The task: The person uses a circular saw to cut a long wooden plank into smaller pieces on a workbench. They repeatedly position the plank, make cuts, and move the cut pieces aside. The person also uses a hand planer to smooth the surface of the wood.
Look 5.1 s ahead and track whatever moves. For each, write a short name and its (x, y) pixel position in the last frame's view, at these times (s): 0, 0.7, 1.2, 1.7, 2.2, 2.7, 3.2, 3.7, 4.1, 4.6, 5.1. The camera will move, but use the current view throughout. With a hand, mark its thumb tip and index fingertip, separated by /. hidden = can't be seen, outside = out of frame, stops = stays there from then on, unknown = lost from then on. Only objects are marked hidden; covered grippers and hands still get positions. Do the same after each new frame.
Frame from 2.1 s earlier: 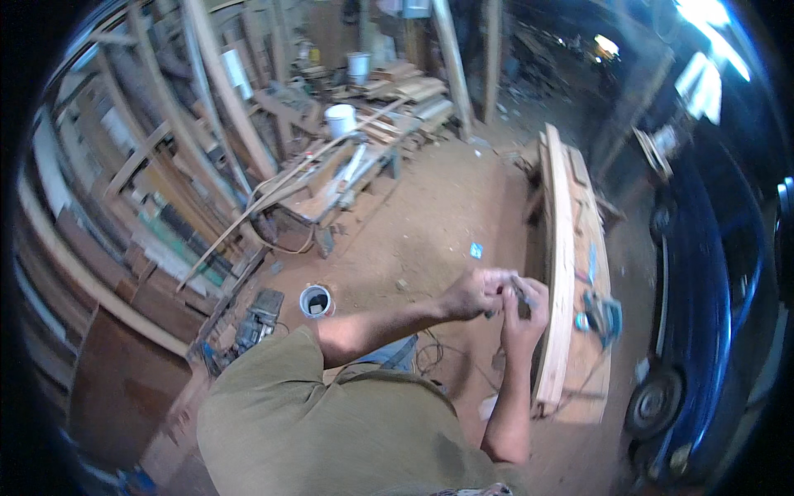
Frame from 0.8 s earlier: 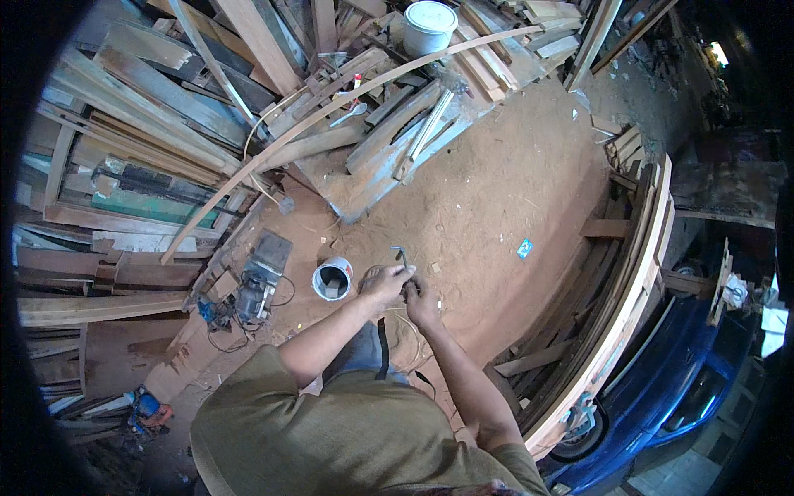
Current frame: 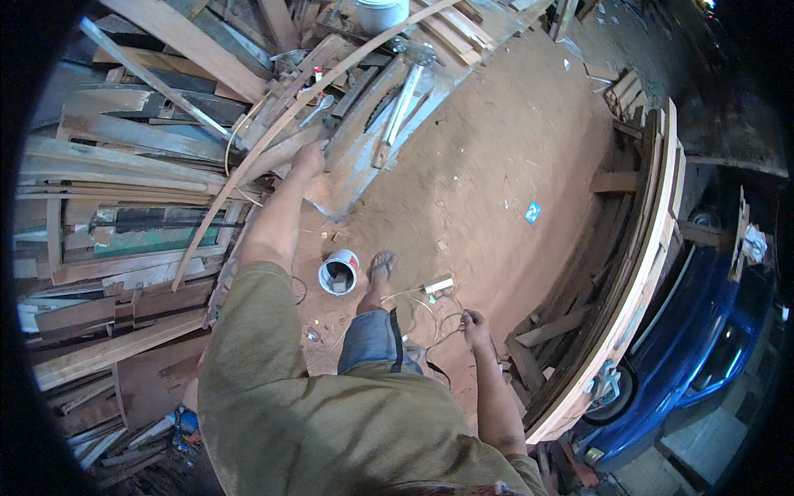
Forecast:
blue electric hand planer with cord: (604, 382) (604, 382) (604, 382) (604, 382) (603, 380) (580, 439) (538, 466) (553, 432) (591, 389) (548, 439) (537, 446)
turquoise tape measure: (587, 388) (587, 388) (587, 388) (585, 381) (577, 407) stops
thin dark metal wrench: (468, 315) (539, 390) (570, 423) (576, 412) (581, 401) (586, 390) stops
left hand: (323, 149)/(325, 143) (385, 296)/(381, 308) (448, 385)/(438, 382) (463, 386)/(456, 390) (529, 363)/(522, 364) (491, 403)/(484, 400) (515, 416)/(508, 414) (468, 392)/(462, 391) (485, 388)/(477, 389) (558, 430)/(563, 421) (545, 433)/(550, 428)
right hand: (464, 312)/(462, 311) (513, 395)/(513, 391) (573, 424)/(575, 421) (572, 385)/(581, 374) (601, 390)/(612, 385) (583, 440)/(582, 438) (542, 473)/(535, 469) (554, 439)/(548, 436) (605, 387)/(594, 384) (549, 444)/(542, 441) (537, 454)/(531, 451)

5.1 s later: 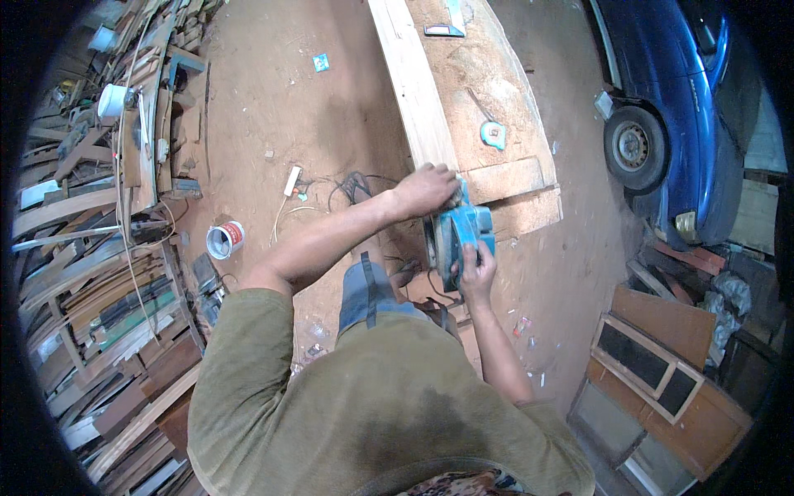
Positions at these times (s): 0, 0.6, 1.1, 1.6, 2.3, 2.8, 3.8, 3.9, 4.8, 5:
blue electric hand planer with cord: (460, 233) (428, 110) (413, 50) (405, 18) outside (424, 86) (437, 124) (432, 102) outside outside
thin wood sliver: hidden hidden hidden hidden hidden hidden (294, 72) (284, 53) (345, 64) (345, 64)
left hand: (449, 201)/(451, 188) (459, 256)/(454, 257) (337, 190)/(328, 197) (280, 202)/(274, 206) (237, 110)/(241, 122) (254, 160)/(256, 167) (270, 61)/(272, 73) (249, 83)/(252, 99) (248, 139)/(247, 133) (244, 172)/(246, 170)
right hand: (466, 244)/(461, 250) (437, 89)/(431, 112) (424, 31)/(421, 52) outside/(413, 17) outside (438, 87)/(434, 99) (455, 138)/(451, 150) (447, 111)/(442, 125) outside outside

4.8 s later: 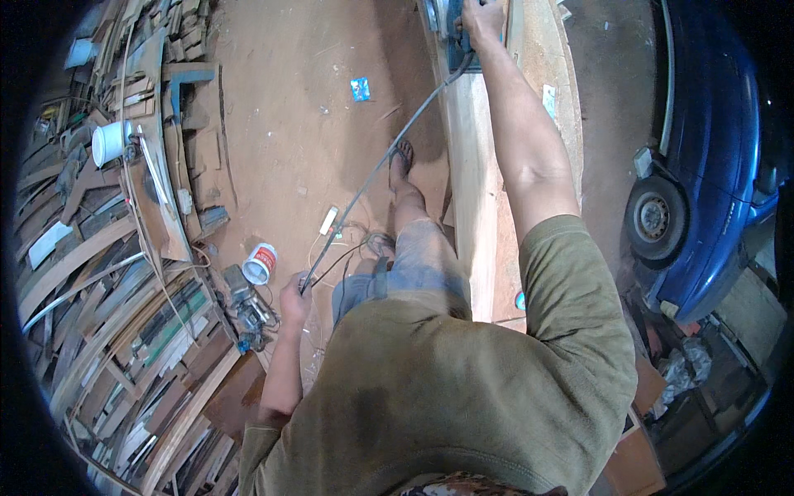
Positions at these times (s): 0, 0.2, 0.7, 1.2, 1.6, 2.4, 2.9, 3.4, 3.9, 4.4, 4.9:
blue electric hand planer with cord: (455, 22) (461, 46) (484, 262) (484, 299) (485, 210) outside (473, 62) (480, 130) outside outside hidden
left hand: (308, 286)/(305, 275) (303, 294)/(303, 289) (294, 285)/(291, 270) (316, 306)/(317, 296) (299, 293)/(303, 285) (218, 127)/(221, 121) (260, 154)/(264, 148) (263, 143)/(269, 143) (244, 63)/(251, 64) (265, 37)/(258, 36) (270, 163)/(263, 162)
right hand: outside/(467, 1) (474, 18)/(474, 36) (499, 271)/(494, 267) (505, 307)/(497, 309) (506, 204)/(495, 210) outside (486, 45)/(480, 56) (490, 136)/(484, 147) outside outside (255, 45)/(258, 51)

